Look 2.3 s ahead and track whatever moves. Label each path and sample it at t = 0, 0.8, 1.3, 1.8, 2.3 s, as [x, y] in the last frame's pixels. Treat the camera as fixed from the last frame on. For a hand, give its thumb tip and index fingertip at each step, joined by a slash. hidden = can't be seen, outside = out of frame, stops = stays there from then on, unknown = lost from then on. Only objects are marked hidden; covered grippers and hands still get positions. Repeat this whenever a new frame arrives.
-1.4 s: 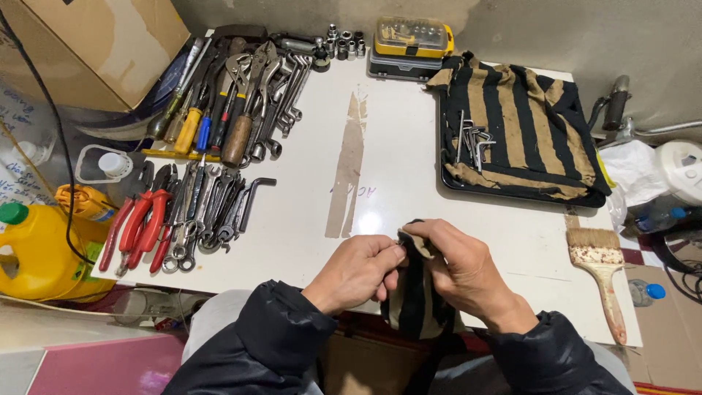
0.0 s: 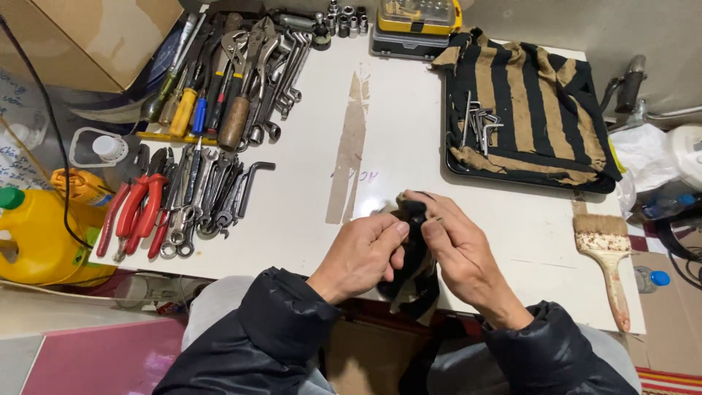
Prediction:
black and tan striped rag: [412, 267] [430, 267] [428, 265] [424, 262] [423, 257]
dark L-shaped hex key: hidden [415, 227] [413, 233] [406, 226] [399, 226]
left hand: [402, 224]/[410, 247] [411, 235]/[410, 245] [415, 241]/[422, 249] [411, 232]/[416, 232] [408, 226]/[413, 231]
right hand: [428, 219]/[408, 192] [434, 207]/[431, 217] [437, 208]/[428, 217] [441, 201]/[431, 198] [445, 204]/[442, 189]

